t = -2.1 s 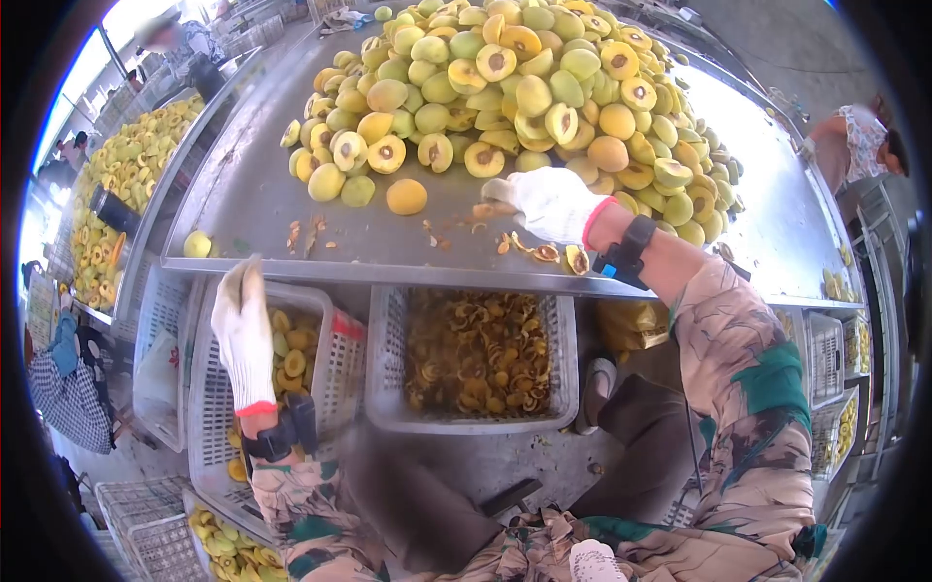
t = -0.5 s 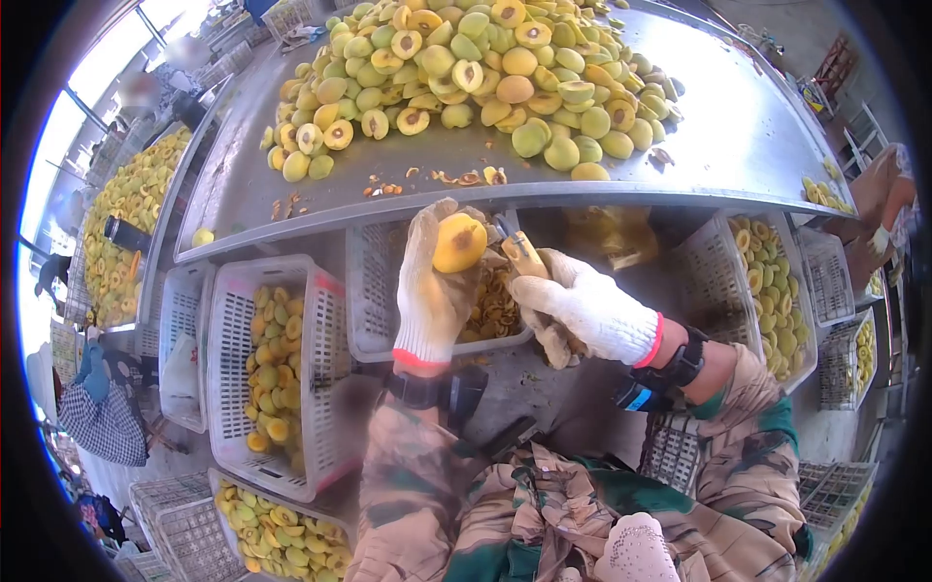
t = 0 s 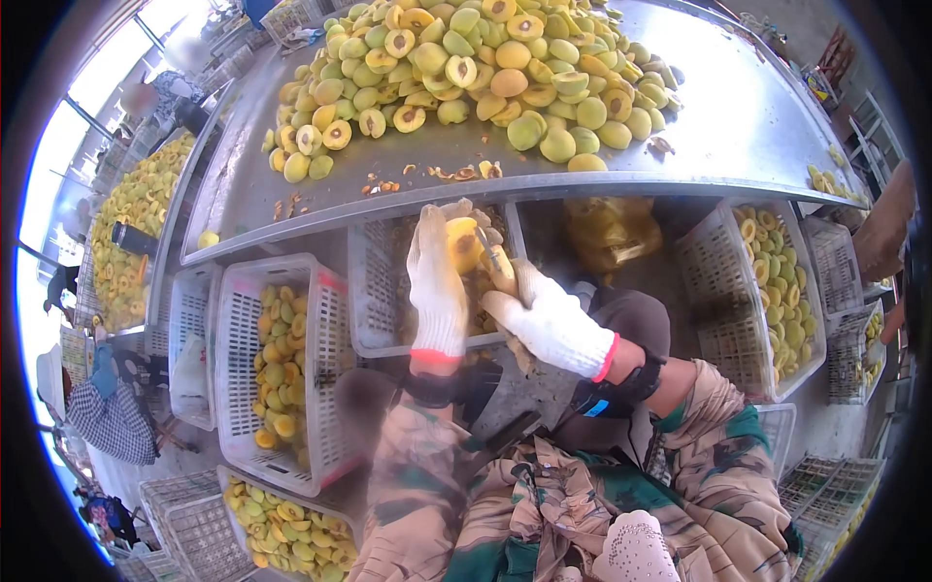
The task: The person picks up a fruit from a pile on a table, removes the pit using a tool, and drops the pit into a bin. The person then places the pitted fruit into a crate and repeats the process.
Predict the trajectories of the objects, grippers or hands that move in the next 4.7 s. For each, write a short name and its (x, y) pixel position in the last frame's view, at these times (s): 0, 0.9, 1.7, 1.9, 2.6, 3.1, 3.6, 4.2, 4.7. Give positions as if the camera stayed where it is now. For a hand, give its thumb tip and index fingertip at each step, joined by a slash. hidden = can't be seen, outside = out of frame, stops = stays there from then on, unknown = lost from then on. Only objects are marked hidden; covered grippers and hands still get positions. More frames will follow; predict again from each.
wooden-handled pitting tool: (497, 266) (480, 278) (607, 165) (582, 175) (484, 229) (478, 235) (519, 235) (518, 206) (521, 209)
orange-yellow peach half: (463, 243) (351, 275) hidden hidden hidden hidden hidden hidden hidden
pale green peach half: (524, 132) (524, 132) (523, 132) (499, 134) (457, 203) (465, 213) (485, 218) (369, 269) (304, 312)
left hand: (423, 213)/(462, 212) (341, 259)/(341, 253) (529, 153)/(515, 123) (498, 123)/(502, 126) (431, 179)/(452, 186) (438, 199)/(449, 202) (460, 180)/(482, 196) (366, 264)/(361, 238) (310, 308)/(300, 296)
right hand: (489, 298)/(501, 296) (484, 301)/(491, 295) (592, 187)/(588, 193) (568, 198)/(561, 202) (479, 254)/(477, 256) (484, 269)/(490, 265) (520, 267)/(510, 264) (514, 234)/(515, 240) (517, 233)/(515, 235)

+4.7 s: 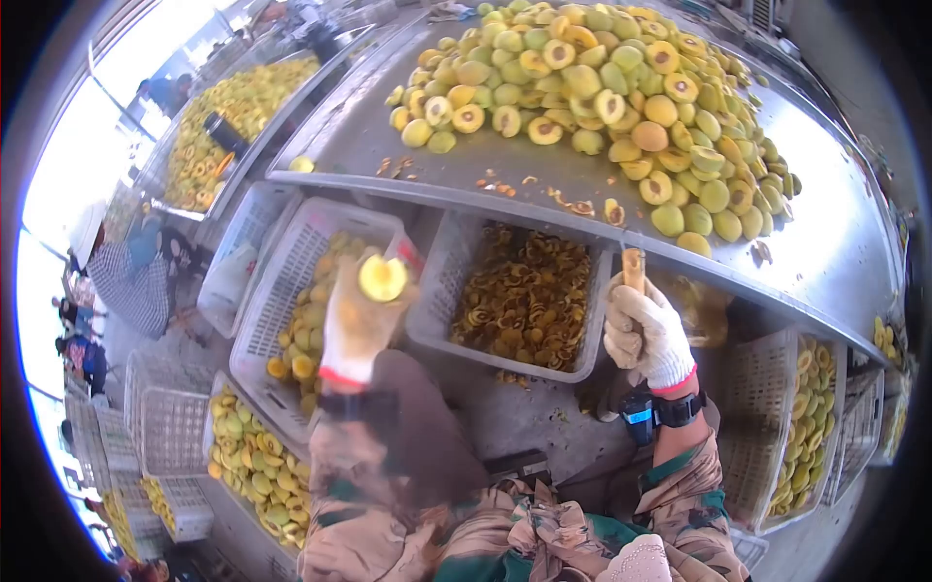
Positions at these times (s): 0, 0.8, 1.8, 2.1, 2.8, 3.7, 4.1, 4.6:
wooden-handled pitting tool: (633, 269) (685, 267) (701, 269) (692, 268) (675, 261) (648, 253) (613, 254) (533, 294)
golden peach half: hidden hidden (626, 202) (627, 207) hidden (583, 229) (438, 299) (425, 300)
left hand: (391, 277)/(384, 261) (558, 83)/(540, 47) (583, 150)/(580, 126) (617, 213)/(598, 185) (623, 215)/(610, 193) (590, 237)/(585, 207) (441, 284)/(456, 269) (395, 296)/(448, 286)
right hand: (622, 291)/(618, 291) (665, 278)/(661, 278) (681, 283)/(674, 282) (674, 282)/(670, 279) (657, 274)/(654, 272) (632, 264)/(626, 256) (596, 269)/(591, 258) (523, 325)/(524, 321)

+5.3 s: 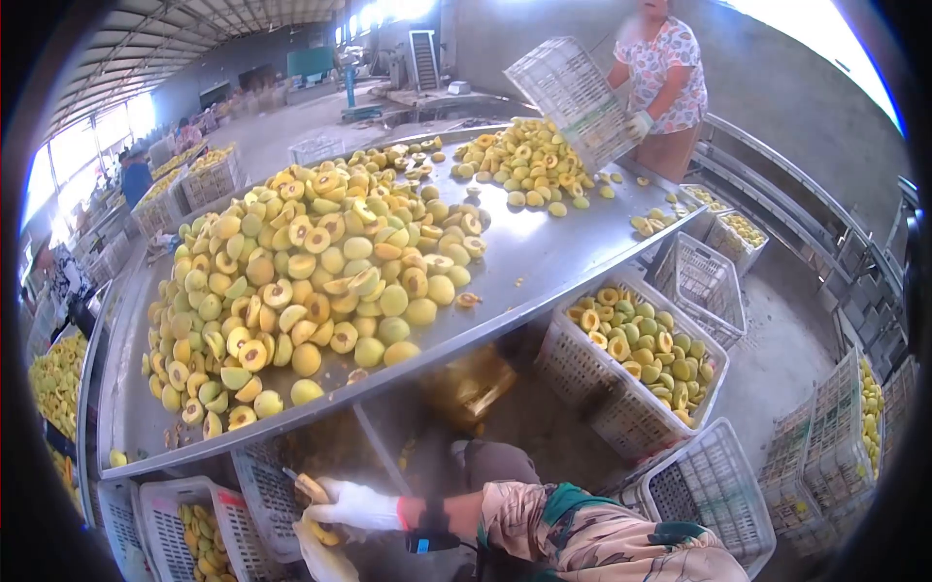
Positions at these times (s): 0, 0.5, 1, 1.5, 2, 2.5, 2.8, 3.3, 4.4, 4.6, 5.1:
wooden-handled pitting tool: (309, 487) (313, 489) (299, 533) (304, 524) (310, 529) (315, 531) (308, 532) (303, 535) (302, 517) (311, 518) (312, 521)
golden peach half: (323, 531) (289, 552) (261, 541) (276, 529) (281, 532) (287, 524) (280, 532) (266, 535) (274, 511) (279, 509) (287, 511)
left hand: (294, 525)/(313, 512) (259, 554)/(293, 527) (238, 537)/(260, 511) (251, 521)/(271, 504) (255, 510)/(286, 507) (265, 503)/(298, 509) (246, 507)/(281, 505) (243, 518)/(268, 509) (243, 483)/(279, 477) (244, 495)/(280, 481) (248, 493)/(288, 482)
right hand: (308, 511)/(310, 499) (312, 512)/(316, 505) (312, 552)/(309, 535) (317, 542)/(318, 524) (327, 546)/(329, 533) (333, 552)/(335, 538) (322, 554)/(324, 548) (317, 559)/(317, 548) (316, 540)/(319, 536) (325, 541)/(328, 533) (328, 546)/(335, 545)

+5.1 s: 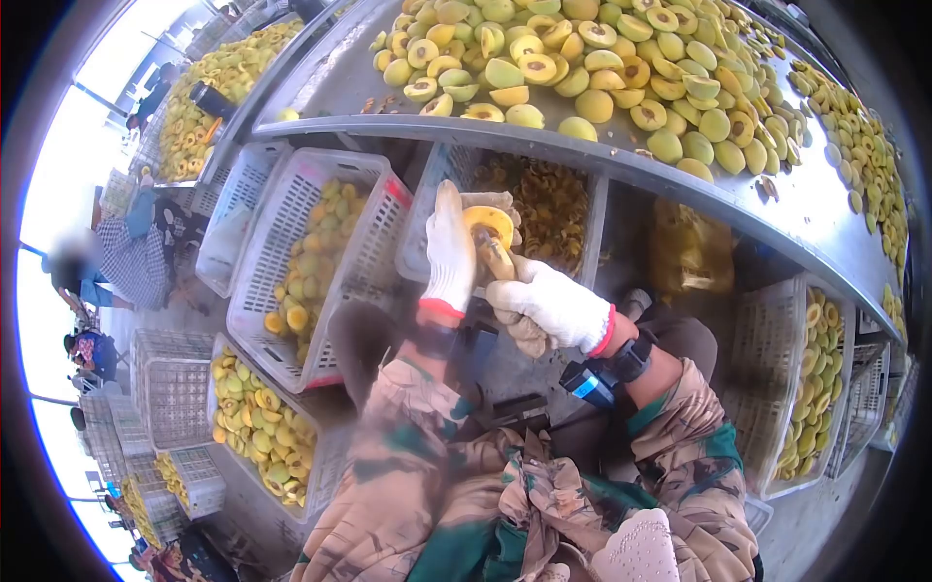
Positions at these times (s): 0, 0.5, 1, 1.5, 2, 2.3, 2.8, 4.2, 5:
wooden-handled pitting tool: (495, 258) (494, 266) (481, 272) (473, 266) (513, 228) (537, 222) (593, 186) (516, 231) (507, 241)
golden peach half: (488, 228) (497, 232) (488, 232) (472, 236) (445, 222) (327, 268) hidden hidden hidden
yellow-green peach half: (504, 73) (504, 73) (504, 73) (504, 73) (504, 73) (504, 73) hidden (499, 207) (490, 225)
left hand: (443, 186)/(498, 202) (444, 191)/(502, 211) (447, 188)/(497, 214) (431, 186)/(489, 209) (412, 196)/(455, 200) (332, 256)/(326, 237) (525, 79)/(494, 57) (488, 195)/(487, 176) (490, 221)/(483, 195)
right hand: (491, 295)/(494, 299) (488, 295)/(492, 292) (475, 299)/(483, 293) (466, 299)/(483, 305) (504, 247)/(514, 254) (520, 248)/(536, 250) (572, 204)/(577, 210) (512, 257)/(526, 244) (506, 272)/(521, 261)

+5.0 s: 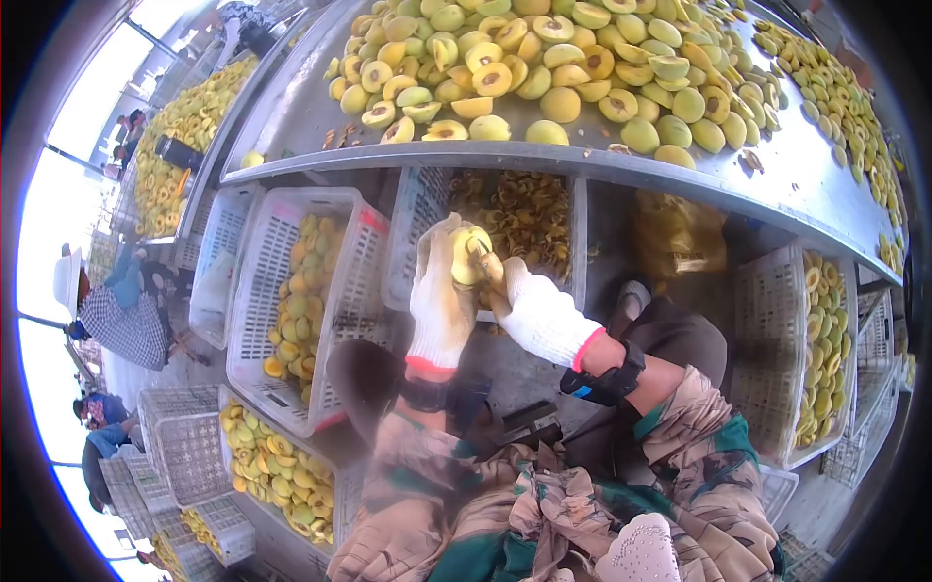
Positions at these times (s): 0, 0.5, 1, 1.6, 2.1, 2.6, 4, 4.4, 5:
wooden-handled pitting tool: (488, 265) (509, 280) (503, 268) (499, 269) (500, 265) (497, 268) (479, 269) (531, 240) (575, 255)
yellow-green peach half: (467, 252) (489, 261) (491, 243) (490, 237) (493, 239) (487, 237) (478, 234) (328, 285) hidden
left hand: (467, 249)/(456, 222) (465, 227)/(462, 219) (464, 201)/(487, 212) (451, 189)/(496, 211) (469, 182)/(505, 216) (440, 187)/(490, 207) (439, 187)/(489, 199) (317, 264)/(321, 256) (477, 90)/(455, 84)
right hand: (492, 298)/(506, 283) (484, 299)/(499, 290) (499, 294)/(499, 302) (490, 298)/(500, 296) (490, 299)/(493, 300) (487, 301)/(493, 297) (484, 303)/(503, 313) (532, 261)/(544, 246) (548, 284)/(550, 259)

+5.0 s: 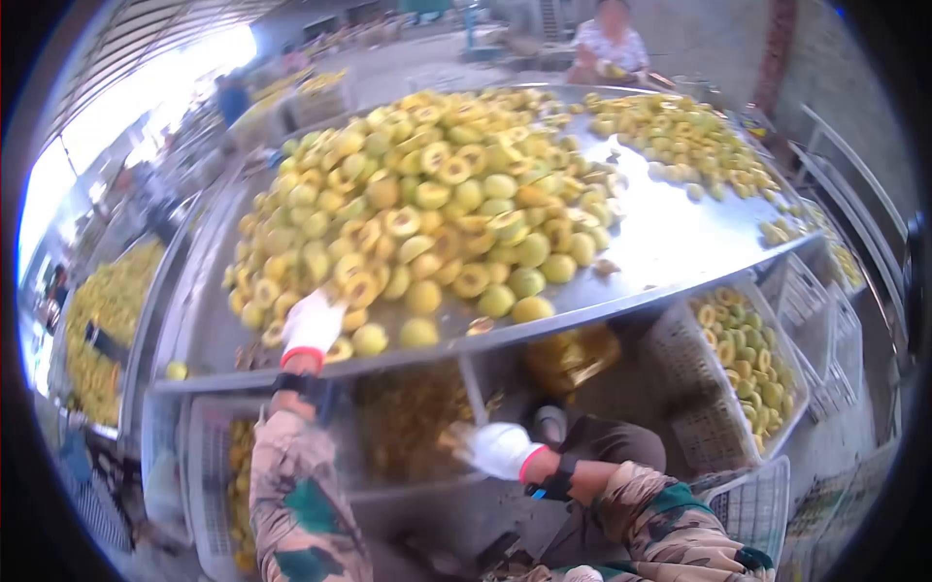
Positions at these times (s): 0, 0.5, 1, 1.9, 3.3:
wooden-handled pitting tool: (454, 436) (445, 411) (443, 387) (415, 398) (398, 431)
yellow peach half with pit: (360, 288) (360, 288) (356, 329) (376, 380) (369, 408)
left hand: (329, 326)/(312, 320) (349, 341)/(326, 329) (364, 324)/(334, 306) (338, 376)/(367, 355) (329, 400)/(366, 389)
right hand: (441, 468)/(436, 447) (442, 430)/(446, 403) (437, 405)/(446, 386) (410, 419)/(412, 417) (395, 457)/(403, 453)

